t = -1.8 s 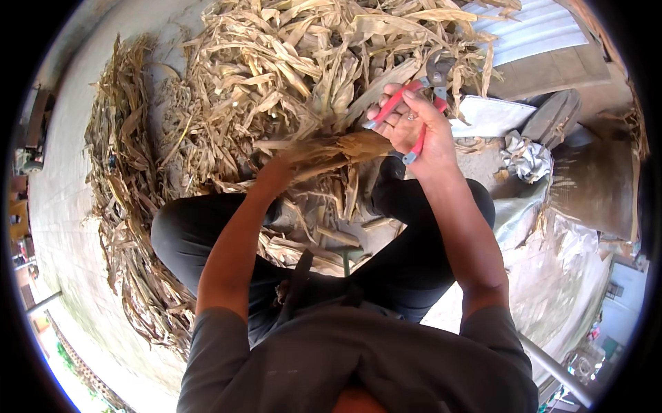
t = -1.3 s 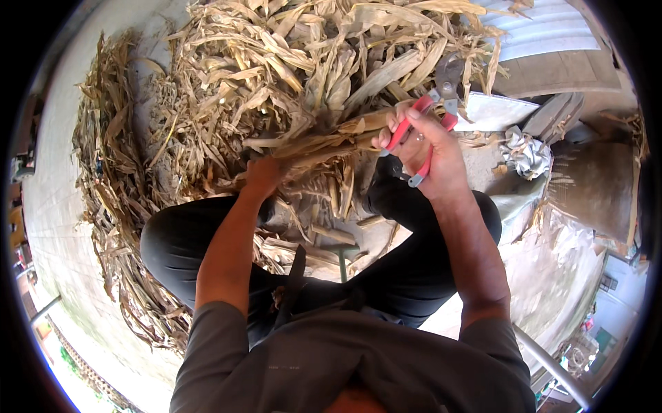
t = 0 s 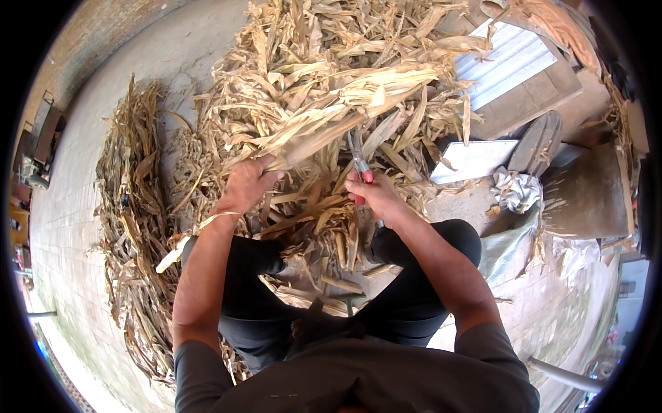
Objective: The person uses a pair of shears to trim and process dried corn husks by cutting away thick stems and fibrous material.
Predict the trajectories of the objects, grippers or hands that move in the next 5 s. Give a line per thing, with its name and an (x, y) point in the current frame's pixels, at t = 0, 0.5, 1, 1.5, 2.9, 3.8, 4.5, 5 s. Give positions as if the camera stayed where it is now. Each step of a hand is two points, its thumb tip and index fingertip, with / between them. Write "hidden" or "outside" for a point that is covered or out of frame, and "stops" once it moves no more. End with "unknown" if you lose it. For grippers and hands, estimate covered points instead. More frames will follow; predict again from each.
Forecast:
red-handled pruning shears: (361, 169) (362, 172) (365, 177) (362, 182) (360, 184) (367, 165) (372, 162) (363, 176)
dried corn stalk: (284, 155) (294, 152) (291, 160) (294, 167) (296, 175) (272, 167) (286, 183) (279, 174)
left hand: (281, 176)/(277, 165) (287, 173)/(281, 168) (284, 184)/(277, 164) (282, 184)/(281, 165) (291, 182)/(286, 177) (278, 168)/(271, 171) (288, 179)/(282, 186) (279, 169)/(278, 179)
right hand: (346, 182)/(351, 185) (347, 179)/(360, 190) (351, 182)/(359, 193) (345, 186)/(354, 197) (346, 185)/(355, 202) (350, 169)/(355, 179) (358, 163)/(360, 171) (352, 189)/(361, 192)

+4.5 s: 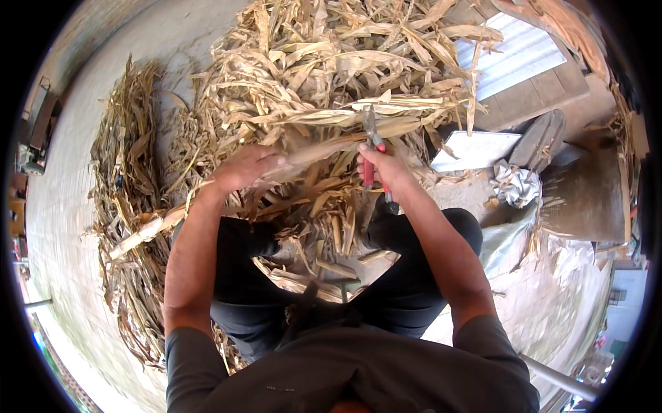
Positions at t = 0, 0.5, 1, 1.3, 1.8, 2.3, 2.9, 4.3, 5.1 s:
red-handled pruning shears: (373, 146) (364, 160) (360, 162) (359, 161) (355, 159) (356, 159) (357, 160) (415, 139) (355, 152)
dried corn stalk: (284, 163) (277, 154) (277, 151) (277, 150) (275, 150) (277, 152) (277, 153) (286, 146) (285, 136)
left hand: (286, 159)/(280, 166) (277, 148)/(276, 159) (271, 147)/(269, 150) (273, 148)/(265, 138) (272, 145)/(270, 148) (274, 147)/(274, 155) (274, 146)/(275, 153) (275, 156)/(266, 145) (288, 138)/(281, 141)
right hand: (360, 145)/(361, 154) (352, 172)/(362, 176) (348, 173)/(361, 181) (347, 172)/(358, 182) (344, 170)/(359, 182) (344, 169)/(356, 179) (345, 172)/(354, 179) (419, 114)/(416, 119) (341, 162)/(343, 154)

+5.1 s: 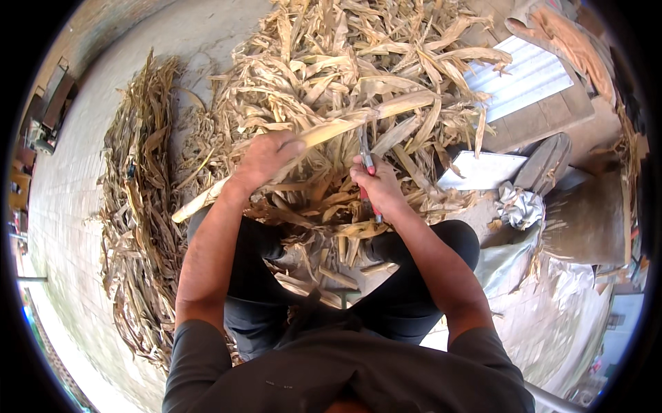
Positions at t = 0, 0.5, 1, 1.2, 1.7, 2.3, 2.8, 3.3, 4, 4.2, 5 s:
dried corn stalk: (302, 142) (308, 149) (316, 147) (319, 146) (340, 125) (337, 120) (328, 122) (330, 130) (325, 135) (315, 128) (273, 138)
left hand: (305, 145)/(298, 147) (317, 153)/(306, 152) (323, 154)/(311, 142) (346, 153)/(325, 137) (363, 139)/(342, 123) (358, 136)/(336, 123) (334, 132)/(324, 123) (336, 128)/(329, 129) (328, 144)/(318, 123) (320, 136)/(313, 119) (285, 107)/(279, 112)

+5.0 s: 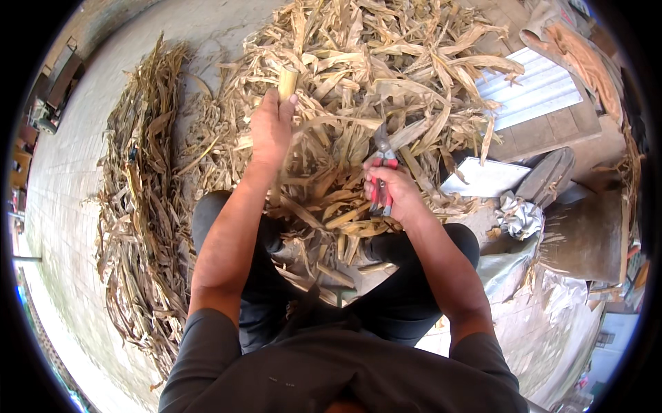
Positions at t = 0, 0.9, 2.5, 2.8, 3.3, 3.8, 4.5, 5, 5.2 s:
red-handled pruning shears: (385, 156) (353, 158) (372, 138) (371, 141) (366, 136) (402, 136) (356, 150) (394, 136) (400, 136)
dried corn stalk: (281, 129) (329, 173) (315, 178) (315, 178) (314, 184) (326, 174) (332, 173) (350, 164) (347, 161)
left hand: (296, 99)/(290, 104) (338, 125)/(343, 130) (349, 145)/(349, 140) (353, 154)/(349, 151) (348, 139)/(352, 140) (324, 109)/(326, 121) (316, 108)/(330, 110) (353, 162)/(348, 162) (354, 156)/(352, 156)
right hand: (369, 170)/(364, 165) (345, 176)/(346, 172) (365, 165)/(356, 155) (366, 163)/(358, 153) (354, 156)/(345, 143) (376, 139)/(372, 132) (336, 169)/(344, 160) (365, 145)/(370, 135) (371, 144)/(376, 138)

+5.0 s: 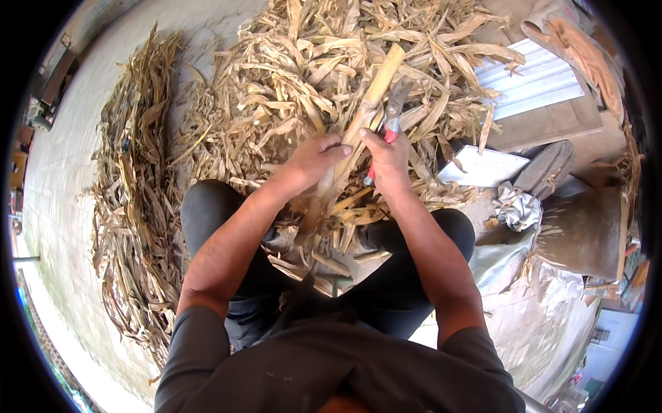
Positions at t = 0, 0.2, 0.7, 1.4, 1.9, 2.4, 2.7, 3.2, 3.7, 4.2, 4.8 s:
red-handled pruning shears: (391, 122) (398, 122) (398, 124) (359, 156) (356, 161) (357, 162) (357, 163) (358, 169) (356, 179) stops
dried corn stalk: (345, 150) (342, 147) (322, 135) (319, 140) (324, 154) (327, 152) (327, 151) (331, 155) (330, 160) (329, 154) (314, 169)
left hand: (349, 148)/(343, 148) (349, 142)/(347, 142) (328, 119)/(331, 125) (331, 123)/(330, 124) (339, 141)/(335, 142) (338, 140)/(331, 140) (339, 142)/(334, 147) (342, 150)/(336, 153) (342, 157)/(337, 149) (351, 151)/(339, 149) (345, 151)/(337, 153)
right hand: (361, 130)/(366, 121) (367, 129)/(373, 123) (376, 133)/(391, 133) (347, 168)/(361, 171) (343, 174)/(356, 177) (345, 174)/(359, 174) (345, 177)/(358, 176) (346, 184)/(355, 183) (343, 191)/(350, 191) (345, 190)/(353, 187) (347, 193)/(356, 190)

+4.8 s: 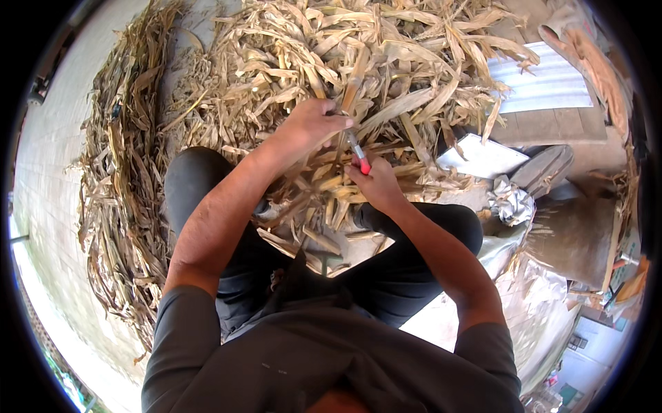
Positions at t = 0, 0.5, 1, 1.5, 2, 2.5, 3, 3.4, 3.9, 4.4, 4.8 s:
red-handled pruning shears: (358, 153) (357, 143) (363, 136) (373, 122) (363, 129) (378, 117) (409, 111) (373, 125) (363, 133) (360, 142) (356, 146)
dried corn stalk: (316, 139) (309, 142) (290, 150) (309, 122) (315, 109) (340, 110) (333, 103) (336, 97) (336, 97) (338, 112) (340, 117)
left hand: (351, 123)/(341, 125) (347, 124)/(341, 127) (335, 96)/(331, 106) (301, 69)/(309, 77) (277, 60)/(291, 62) (307, 90)/(330, 56) (324, 116)/(319, 106) (339, 109)/(325, 100) (341, 109)/(330, 103) (341, 127)/(329, 115) (342, 129)/(331, 116)
right hand: (348, 168)/(357, 166) (345, 161)/(353, 158) (349, 154)/(356, 154) (353, 139)/(354, 133) (343, 148)/(344, 141) (360, 139)/(356, 132) (394, 113)/(387, 116) (358, 144)/(361, 137) (354, 156)/(357, 145) (351, 160)/(357, 159) (346, 164)/(348, 160)

